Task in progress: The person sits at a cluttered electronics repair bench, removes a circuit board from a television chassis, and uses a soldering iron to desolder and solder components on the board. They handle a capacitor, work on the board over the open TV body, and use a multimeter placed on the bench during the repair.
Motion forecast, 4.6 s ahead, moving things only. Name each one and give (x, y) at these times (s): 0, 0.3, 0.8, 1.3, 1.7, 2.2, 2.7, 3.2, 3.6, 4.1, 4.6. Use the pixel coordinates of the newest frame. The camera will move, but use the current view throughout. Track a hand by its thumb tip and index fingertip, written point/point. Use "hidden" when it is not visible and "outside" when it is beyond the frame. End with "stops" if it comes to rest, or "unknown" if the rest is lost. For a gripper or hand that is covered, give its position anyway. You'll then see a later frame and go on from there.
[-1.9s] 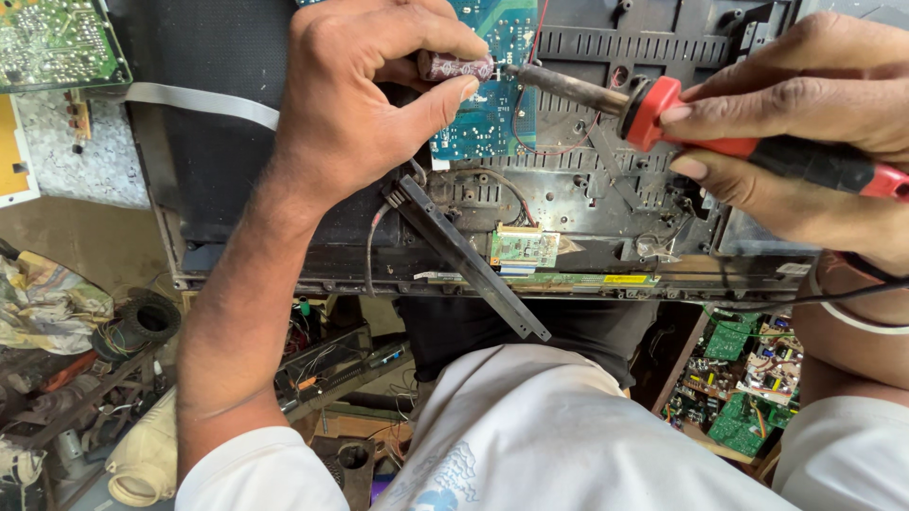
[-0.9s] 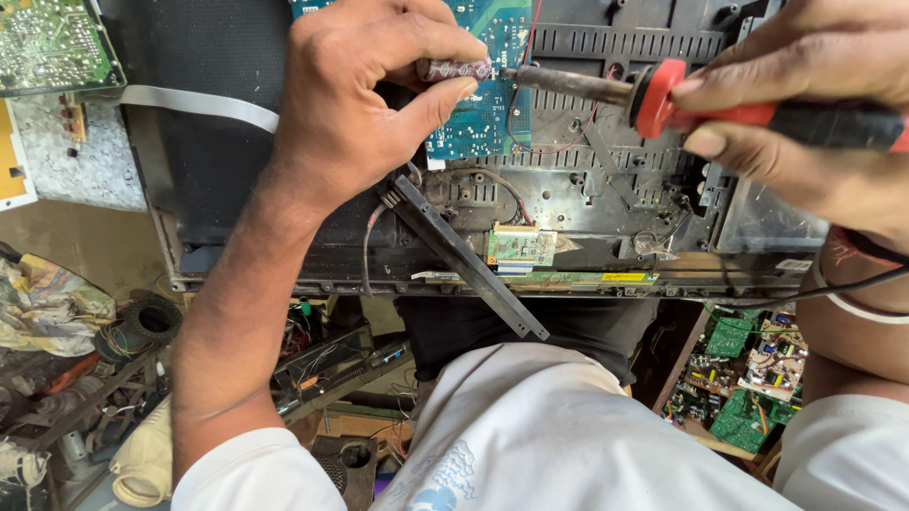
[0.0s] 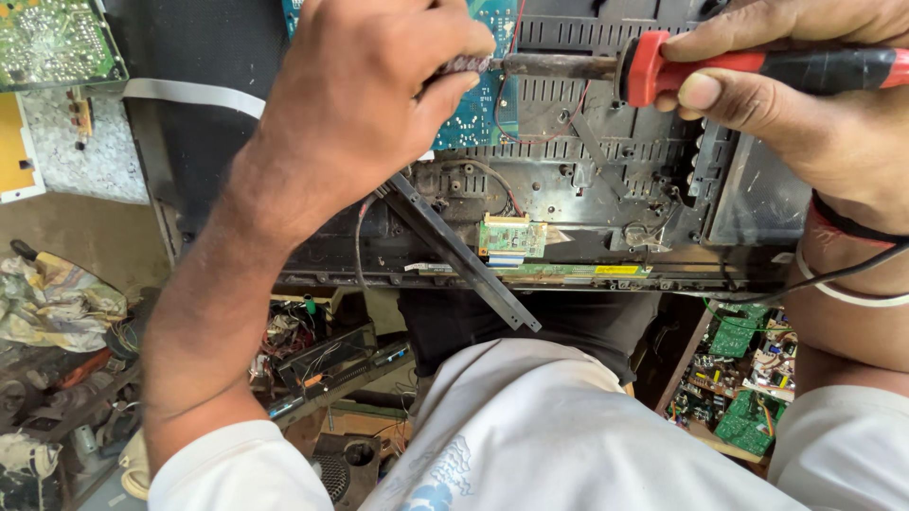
red and black soldering iron: (689, 71) (691, 72) (685, 94) (687, 86) (690, 80) (691, 81) (687, 94) (679, 117) (744, 62) (727, 64) (698, 78)
maroon cylindrical capacitor: (463, 65) (472, 47) (478, 53) (477, 48) (474, 49) (472, 51) (475, 58) (478, 65) (472, 64) (467, 53) (462, 61)
left hand: (472, 84)/(475, 55) (481, 70)/(479, 40) (486, 73)/(483, 42) (487, 66)/(482, 41) (489, 70)/(486, 38) (492, 69)/(488, 35) (493, 65)/(483, 55) (490, 85)/(485, 63) (486, 88)/(484, 59) (467, 82)/(471, 33) (468, 84)/(456, 42)
right hand: (682, 86)/(681, 58) (684, 86)/(682, 51) (673, 130)/(674, 77) (673, 114)/(675, 72) (680, 103)/(689, 73) (675, 113)/(684, 63) (677, 127)/(684, 76) (670, 144)/(675, 97) (708, 94)/(733, 54) (724, 94)/(734, 56) (688, 108)/(705, 64)

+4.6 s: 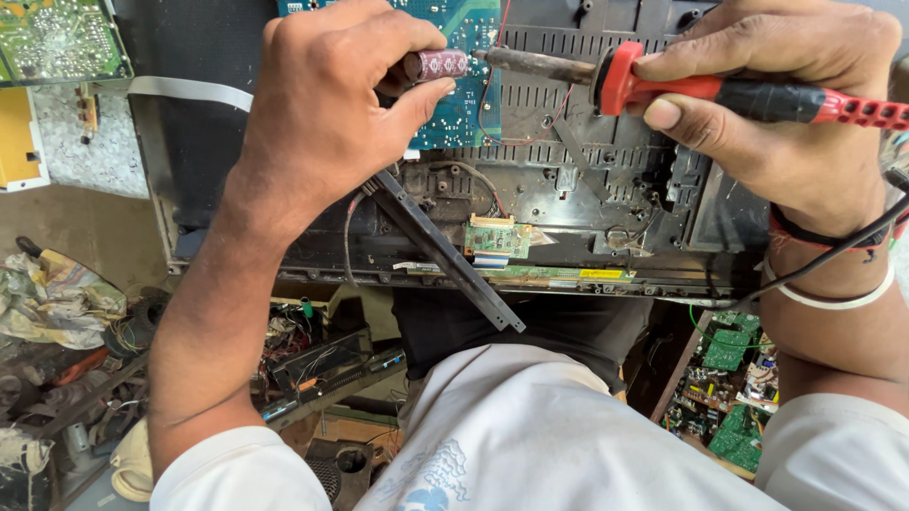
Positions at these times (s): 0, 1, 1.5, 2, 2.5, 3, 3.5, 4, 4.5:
red and black soldering iron: (659, 87) (655, 81) (655, 79) (659, 67) (661, 66) (663, 69) (661, 60) (656, 86) (640, 117)
right hand: (651, 115)/(665, 73) (637, 99)/(645, 61) (645, 73)/(642, 51) (659, 55)/(650, 38) (658, 57)/(651, 40) (655, 62)/(645, 44) (662, 50)/(653, 31) (635, 105)/(646, 63) (633, 146)/(633, 102)

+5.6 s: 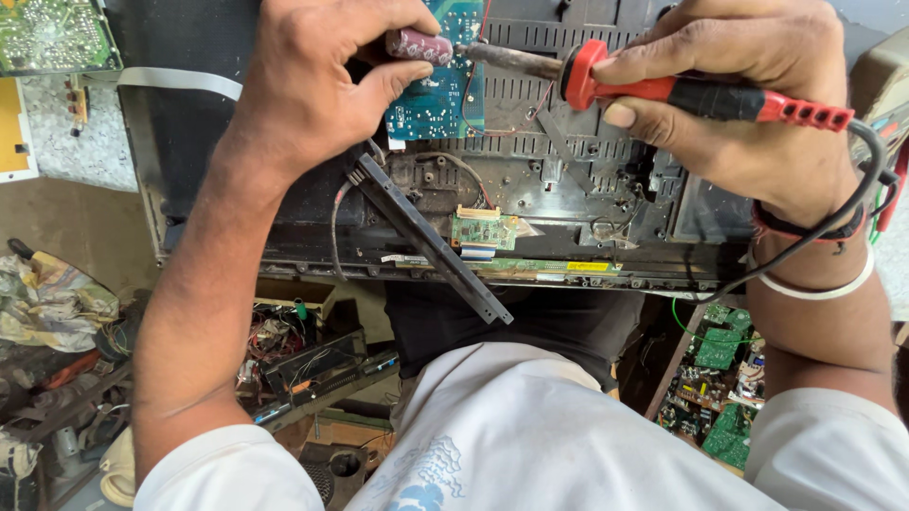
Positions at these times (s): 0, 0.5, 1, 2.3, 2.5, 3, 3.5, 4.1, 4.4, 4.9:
red and black soldering iron: (625, 82) (627, 78) (632, 76) (626, 71) (628, 70) (619, 88) (703, 17) (688, 15) (686, 15) (659, 43)
maroon cylindrical capacitor: (422, 47) (424, 45) (421, 54) (419, 48) (422, 39) (420, 41) (421, 43) (417, 35) stops
left hand: (422, 70)/(422, 38) (428, 67)/(421, 35) (424, 72)/(416, 41) (424, 66)/(427, 31) (426, 62)/(424, 29) (421, 59)/(421, 26) (425, 67)/(421, 31) (436, 40)/(425, 17) (440, 36)/(433, 11) (439, 39)/(429, 20)
right hand: (610, 117)/(616, 81) (625, 110)/(630, 74) (613, 107)/(621, 73) (611, 101)/(623, 62) (610, 98)/(624, 56) (600, 116)/(607, 68) (701, 21)/(686, 29) (684, 20)/(682, 1) (681, 23)/(681, 10) (649, 38)/(651, 28)

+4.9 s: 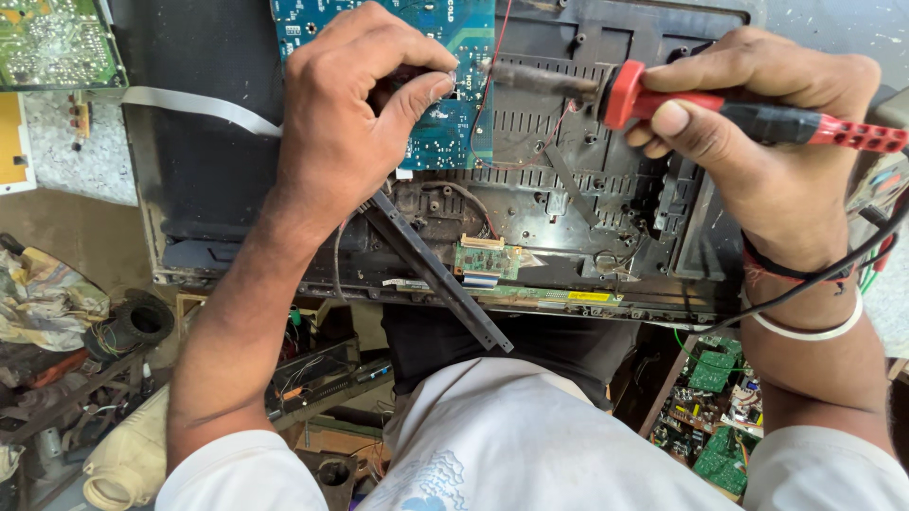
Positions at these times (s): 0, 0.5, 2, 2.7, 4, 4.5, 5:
red and black soldering iron: (665, 104) (647, 104) (672, 102) (678, 93) outside outside outside
maroon cylindrical capacitor: (420, 78) (414, 79) (422, 85) (420, 83) (408, 127) stops
left hand: (446, 82)/(438, 66) (445, 79)/(439, 66) (452, 81)/(441, 76) (445, 93)/(429, 63) (622, 248)/(647, 245) (847, 410)/(860, 406) outside
right hand: (655, 100)/(657, 88) (645, 97)/(636, 79) (661, 118)/(675, 87) (664, 108)/(678, 79) outside outside outside

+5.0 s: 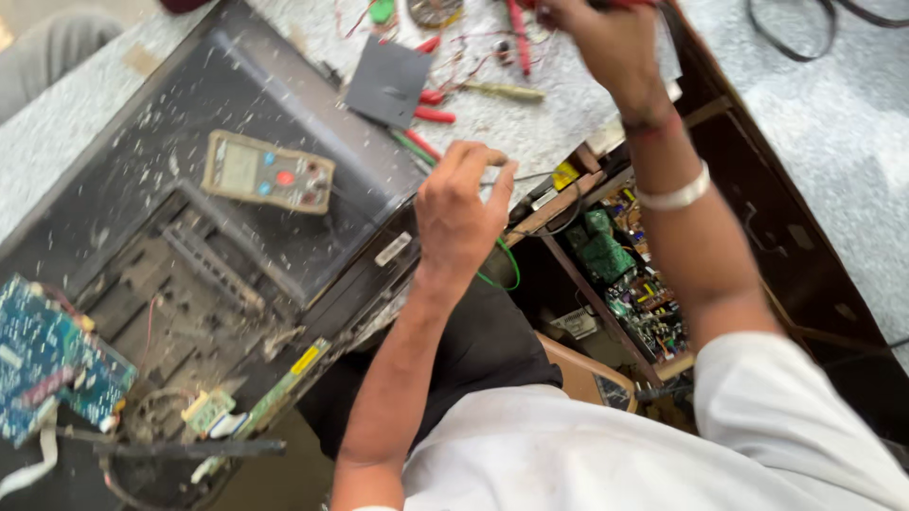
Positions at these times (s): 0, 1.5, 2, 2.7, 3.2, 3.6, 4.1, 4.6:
red and black soldering iron: (575, 3) (687, 132) (751, 203) (620, 188) (282, 327) (85, 330) (87, 277) (83, 301)
small white spool of solder wire: hidden hidden hidden (399, 212) (207, 456) (82, 503) (15, 489) hidden
left hand: (516, 170)/(504, 161) (545, 77)/(524, 98) outside (392, 215)/(392, 193) (188, 466)/(200, 434) (74, 476)/(106, 457) (11, 432)/outside (56, 413)/(28, 421)
right hand: (555, 6)/(548, 12) (677, 129)/(680, 118) (784, 189)/(759, 181) (672, 173)/(610, 178) (262, 382)/(291, 364) (127, 383)/(133, 373) (49, 263)/(95, 253) (67, 307)/(83, 288)

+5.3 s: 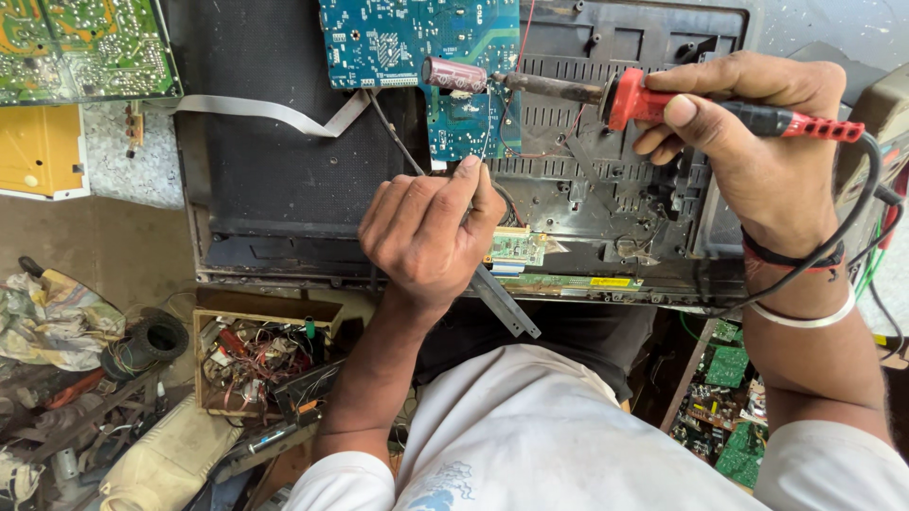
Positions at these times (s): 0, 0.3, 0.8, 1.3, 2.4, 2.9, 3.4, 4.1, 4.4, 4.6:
red and black soldering iron: (658, 105) (658, 105) (661, 100) (663, 99) (657, 113) (644, 134) (651, 123) (657, 111) (656, 107) (652, 115)
small white spool of solder wire: hidden hidden hidden hidden hidden (349, 121) (383, 100) (394, 105) (398, 104) (407, 104)
left hand: (479, 163)/(474, 160) (480, 161)/(476, 159) (483, 161)/(478, 160) (478, 163)/(475, 160) (477, 157)/(472, 155) (397, 82)/(392, 68) (464, 98)/(440, 47) (461, 90)/(449, 61) (468, 90)/(455, 55) (468, 90)/(457, 54)
right hand: (670, 96)/(656, 82) (668, 94)/(654, 81) (673, 90)/(657, 75) (676, 88)/(657, 74) (657, 113)/(650, 91) (639, 156)/(638, 117) (649, 141)/(652, 113) (659, 126)/(661, 98) (651, 126)/(656, 94) (648, 133)/(653, 102)

